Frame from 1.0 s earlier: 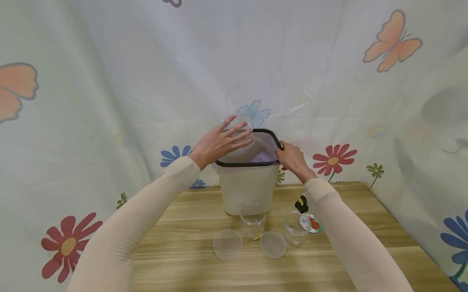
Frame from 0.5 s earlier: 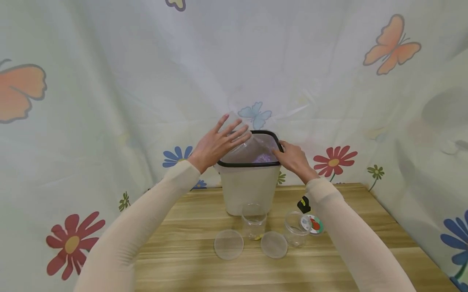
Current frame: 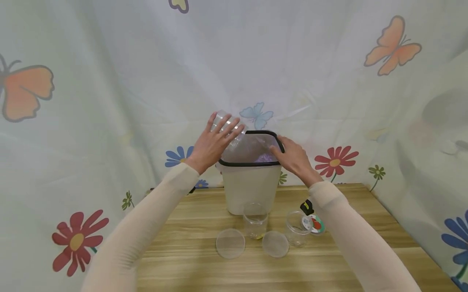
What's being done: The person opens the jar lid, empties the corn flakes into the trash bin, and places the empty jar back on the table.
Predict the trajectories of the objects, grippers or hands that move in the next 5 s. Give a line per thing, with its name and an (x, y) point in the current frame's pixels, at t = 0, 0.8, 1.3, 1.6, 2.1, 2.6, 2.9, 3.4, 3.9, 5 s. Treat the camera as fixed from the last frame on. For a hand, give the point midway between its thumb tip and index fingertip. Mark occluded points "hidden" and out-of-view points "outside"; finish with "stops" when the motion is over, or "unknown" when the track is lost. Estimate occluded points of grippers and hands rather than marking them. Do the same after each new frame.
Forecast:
clear plastic jar: (230, 131) (227, 137) (224, 147) (219, 156) (213, 171) (211, 187) (212, 197) (216, 208) (217, 213) (217, 219)
left hand: (236, 138) (229, 137) (225, 148) (221, 157) (214, 172) (213, 188) (215, 195) (218, 206) (219, 210) (218, 217)
right hand: (277, 141) (270, 149) (266, 162) (266, 171) (263, 185) (263, 198) (262, 206) (260, 212) (259, 216) (258, 219)

